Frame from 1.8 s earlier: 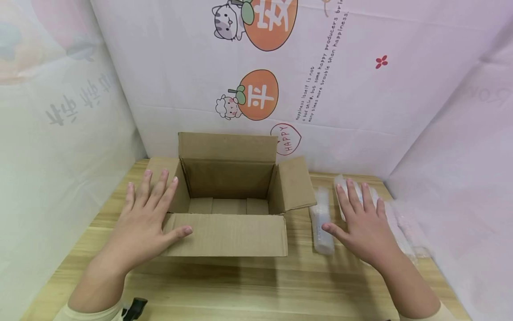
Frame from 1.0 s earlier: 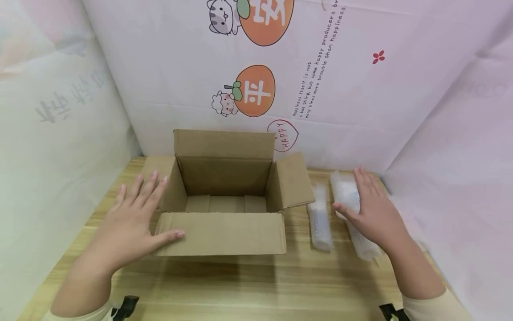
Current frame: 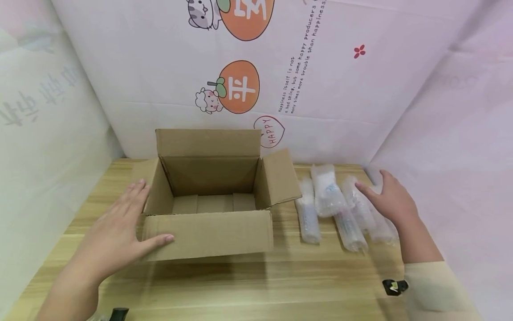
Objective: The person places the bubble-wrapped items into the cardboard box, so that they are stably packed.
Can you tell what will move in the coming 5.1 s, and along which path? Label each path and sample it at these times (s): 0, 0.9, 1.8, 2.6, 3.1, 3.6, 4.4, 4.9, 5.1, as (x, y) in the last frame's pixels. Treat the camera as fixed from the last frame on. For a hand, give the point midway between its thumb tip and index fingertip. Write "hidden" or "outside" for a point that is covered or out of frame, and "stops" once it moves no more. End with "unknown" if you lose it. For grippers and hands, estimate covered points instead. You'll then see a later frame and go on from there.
bubble-wrapped pink item: hidden hidden (395, 204) (395, 199) (389, 190) (371, 177) (345, 155) (315, 140) (302, 137)
right hand: (375, 177) (392, 195) (396, 205) (401, 192) (392, 178) (375, 167) (350, 151) (322, 141) (310, 138)

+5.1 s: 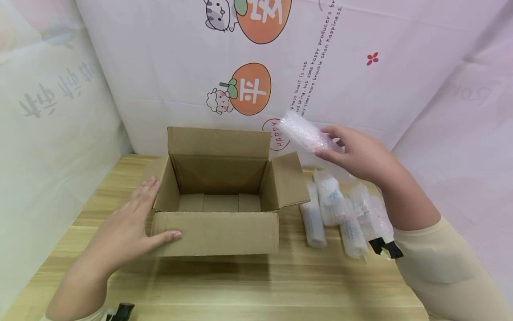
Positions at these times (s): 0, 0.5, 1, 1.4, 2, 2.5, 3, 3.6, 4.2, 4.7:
bubble-wrapped pink item: (314, 142) (284, 138) (252, 134) (230, 137) (220, 151) (215, 164) (215, 171) (217, 202) stops
right hand: (321, 143) (291, 138) (260, 132) (239, 133) (223, 148) (220, 161) (219, 169) (218, 168) (247, 143) (285, 125)

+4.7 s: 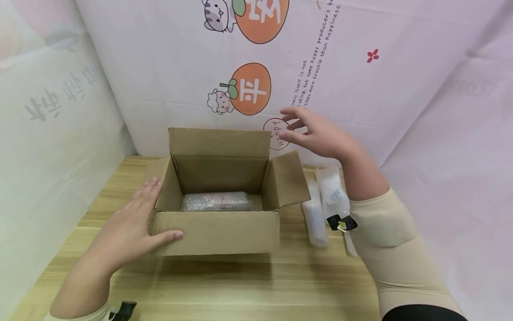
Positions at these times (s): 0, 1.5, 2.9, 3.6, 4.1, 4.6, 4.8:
bubble-wrapped pink tube: (387, 223) (387, 223) (387, 223) (393, 225) (394, 223) (397, 212) (394, 204)
right hand: (284, 124) (382, 149) (394, 204) (391, 212) (394, 210) (401, 201) (399, 196)

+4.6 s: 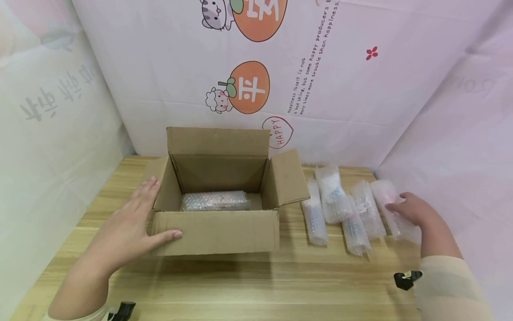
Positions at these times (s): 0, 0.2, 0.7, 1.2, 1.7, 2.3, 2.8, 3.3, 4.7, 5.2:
bubble-wrapped pink tube: (396, 210) (393, 203) (386, 191) (370, 177) (356, 168) (341, 159) (319, 145) (299, 139) (243, 139) (225, 150)
right hand: (400, 199) (398, 194) (389, 181) (374, 167) (361, 159) (344, 150) (325, 139) (305, 134) (243, 133) (225, 147)

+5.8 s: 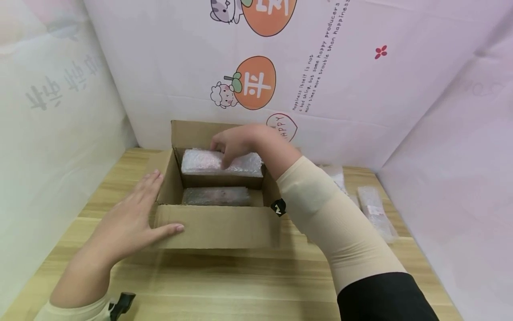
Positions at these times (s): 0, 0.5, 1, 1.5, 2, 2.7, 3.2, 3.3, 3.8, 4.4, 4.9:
bubble-wrapped pink tube: (222, 163) (222, 171) (220, 196) stops
bubble-wrapped white tube: (376, 212) (376, 212) (376, 212) (376, 212) (376, 212) (376, 212) (376, 212) (376, 212) (376, 212) (376, 212) (387, 211)
right hand: (222, 161) (221, 167) (219, 164) (231, 149) (262, 133) (323, 124) (359, 137) (365, 140) (384, 160) (385, 189) (386, 203)

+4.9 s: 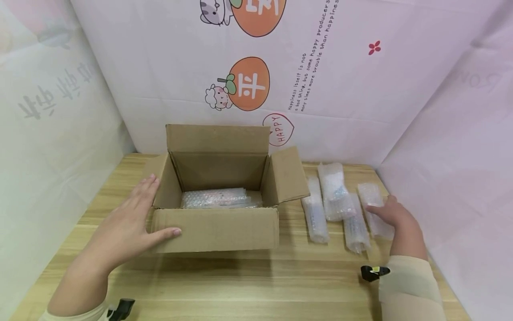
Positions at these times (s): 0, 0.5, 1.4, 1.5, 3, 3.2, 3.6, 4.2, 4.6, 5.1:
bubble-wrapped white tube: (375, 210) (375, 210) (378, 197) (377, 193) (340, 157) (330, 151) (306, 143) (271, 135) (252, 135) (229, 140)
right hand: (386, 201) (381, 207) (384, 191) (384, 187) (348, 154) (339, 149) (316, 142) (280, 133) (261, 136) (235, 139)

